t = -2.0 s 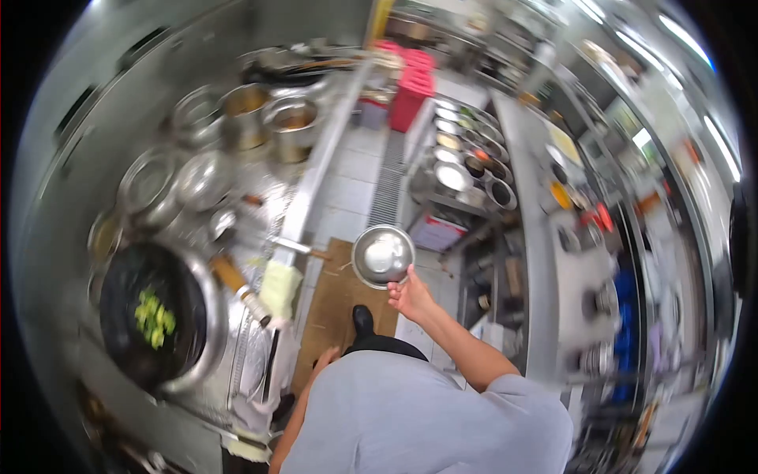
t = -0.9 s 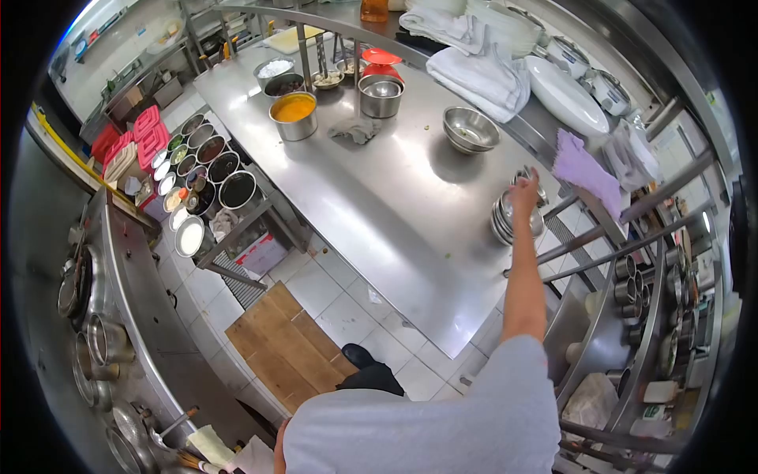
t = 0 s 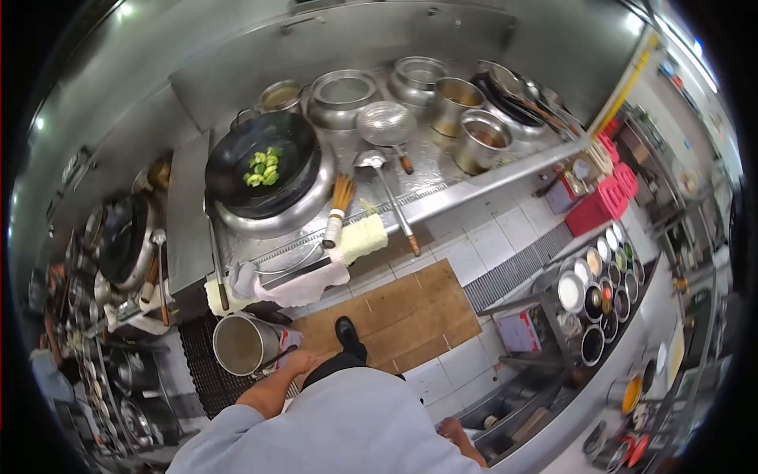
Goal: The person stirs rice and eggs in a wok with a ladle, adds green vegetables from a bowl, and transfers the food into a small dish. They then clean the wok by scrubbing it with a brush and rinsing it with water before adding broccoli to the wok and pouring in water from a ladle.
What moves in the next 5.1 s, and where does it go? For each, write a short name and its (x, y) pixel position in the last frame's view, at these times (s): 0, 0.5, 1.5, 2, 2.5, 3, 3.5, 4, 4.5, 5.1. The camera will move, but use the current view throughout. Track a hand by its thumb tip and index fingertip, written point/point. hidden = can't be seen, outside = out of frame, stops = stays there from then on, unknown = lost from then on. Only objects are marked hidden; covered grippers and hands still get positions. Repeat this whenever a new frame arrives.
long-handled steel ladle: (386, 192) (383, 186) (354, 96) (385, 122) (421, 81) (406, 57) (377, 75) (389, 89) (429, 126) (432, 77)
left hand: (316, 358)/(312, 361) (296, 327)/(296, 329) (347, 359)/(350, 367) (305, 299)/(306, 302) (302, 310)/(300, 312) (373, 350)/(366, 349) (358, 343)/(355, 343) (388, 192)/(389, 199) (379, 171)/(370, 167) (395, 168)/(388, 171)
right hand: (439, 411)/(439, 408) (406, 235)/(409, 234) (371, 98)/(368, 100) (411, 122)/(402, 125) (423, 103)/(426, 104) (408, 59)/(408, 60) (394, 82)/(396, 83) (413, 89)/(407, 91) (473, 139)/(463, 139) (434, 96)/(440, 91)

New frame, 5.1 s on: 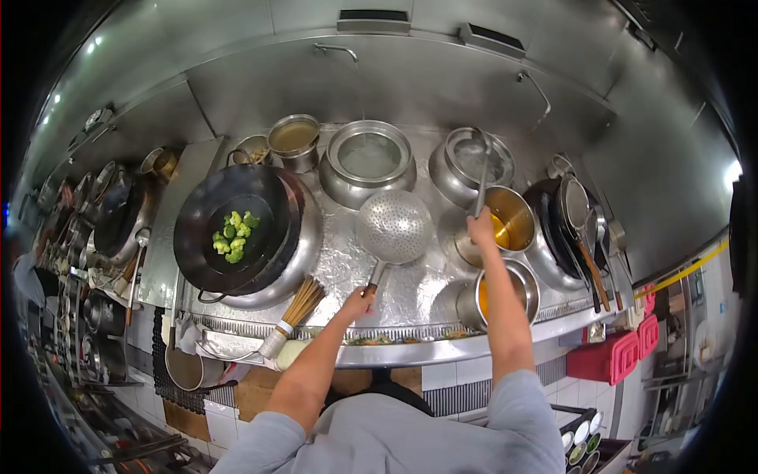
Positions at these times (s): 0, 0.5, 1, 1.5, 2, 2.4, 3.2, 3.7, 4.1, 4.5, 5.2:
long-handled steel ladle: (483, 178) (474, 174) (417, 172) (370, 186) (379, 246) (394, 295) (419, 264) (394, 198) (356, 190) (319, 279) (180, 365)
perforated steel skimmer: (394, 226) (348, 268) (383, 251) (396, 250) stops
left hand: (375, 296)/(370, 290) (311, 332)/(305, 321) (369, 323)/(362, 313) (310, 368)/(306, 370) (309, 450)/(311, 450) (281, 363)/(275, 366) (472, 360)/(489, 363) (405, 329)/(412, 323) (292, 427)/(284, 422) (294, 447)/(299, 444) (237, 451)/(238, 449)
right hand: (469, 217)/(481, 209) (487, 190)/(486, 193) (429, 223)/(432, 224) (401, 212)/(389, 211) (426, 280)/(411, 276) (439, 350)/(425, 337) (432, 362)/(443, 348) (406, 257)/(412, 243) (381, 218)/(371, 216) (361, 310)/(345, 309) (217, 390)/(201, 389)

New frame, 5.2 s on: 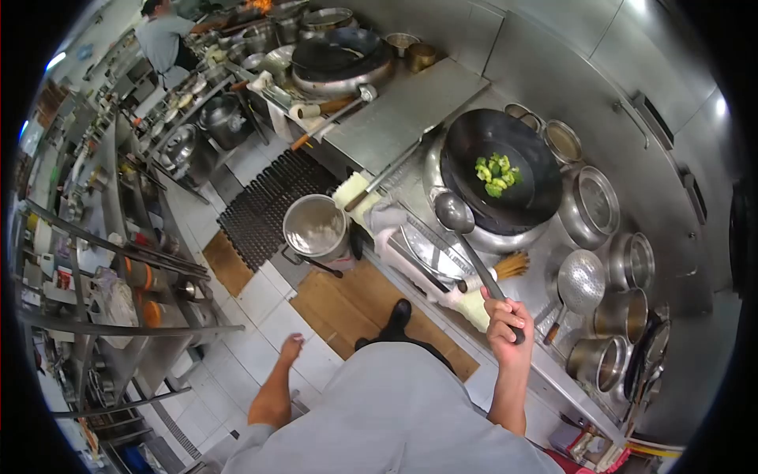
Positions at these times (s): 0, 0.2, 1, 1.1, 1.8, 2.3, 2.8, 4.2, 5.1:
long-handled steel ladle: (471, 252) (466, 248) (499, 220) (503, 205) (574, 237) (562, 215) (532, 289) (527, 300) (527, 300)
left hand: (304, 342)/(303, 339) (318, 352)/(319, 349) (451, 223)/(454, 216) (479, 217)/(486, 206) (473, 212)/(479, 206) (311, 236)/(311, 244) (320, 270)/(316, 277) (414, 214)/(420, 197) (477, 213)/(483, 212)
right hand: (512, 301)/(491, 291) (512, 301)/(491, 290) (505, 301)/(519, 280) (502, 278)/(518, 255) (540, 291)/(558, 285) (520, 269)/(543, 258) (491, 325)/(509, 317) (435, 303)/(430, 302) (421, 357)/(426, 355)

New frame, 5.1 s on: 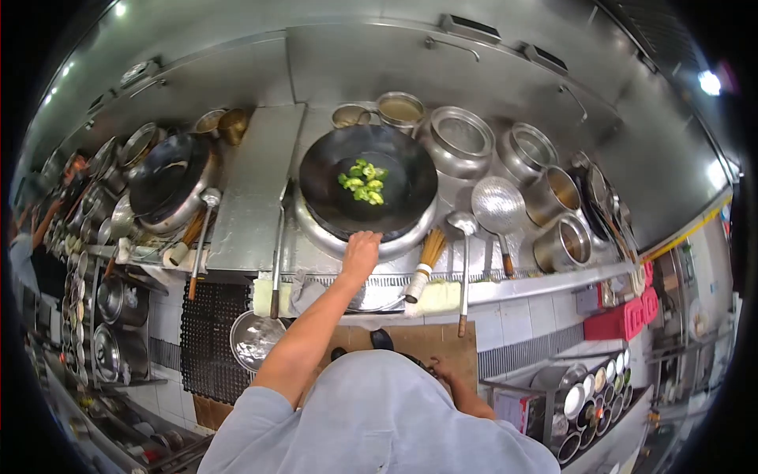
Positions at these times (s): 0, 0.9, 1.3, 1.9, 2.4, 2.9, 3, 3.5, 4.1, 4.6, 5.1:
small grey cloth: (308, 292) (308, 292) (308, 292) (308, 292) (308, 292) (301, 304) (303, 304) (306, 390) outside outside outside
left hand: (376, 243)/(380, 237) (316, 420)/(315, 418) (348, 377)/(344, 373) (344, 401)/(341, 398) (366, 406)/(361, 404) (367, 426)/(363, 422) (369, 434)/(362, 432) (358, 451)/(348, 449) outside outside outside
right hand: (428, 367)/(430, 361) (472, 316)/(458, 326) (486, 315)/(487, 313) (451, 301)/(449, 288) (411, 356)/(398, 350) (311, 297)/(285, 296) (310, 293)/(288, 294) (309, 390)/(294, 381) outside outside outside

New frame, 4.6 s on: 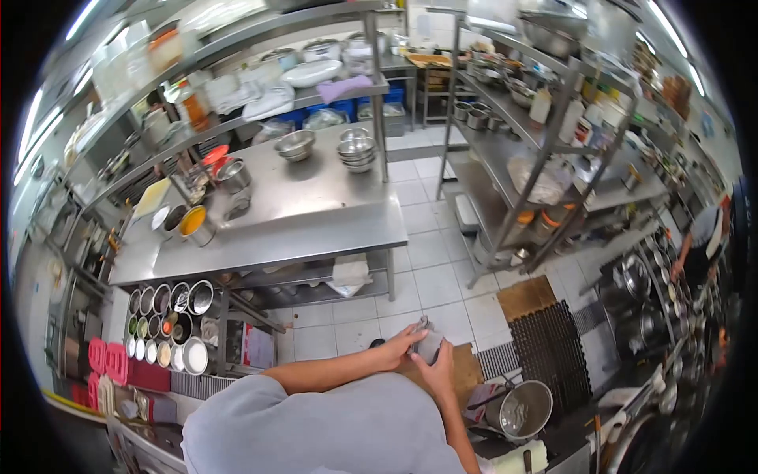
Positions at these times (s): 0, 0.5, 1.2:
small grey cloth: (426, 342) (397, 332) (335, 289)
left hand: (427, 332)/(429, 325) (383, 310)/(393, 310) (318, 268)/(325, 272)
right hand: (415, 355)/(438, 337) (390, 345)/(408, 327) (324, 297)/(331, 288)

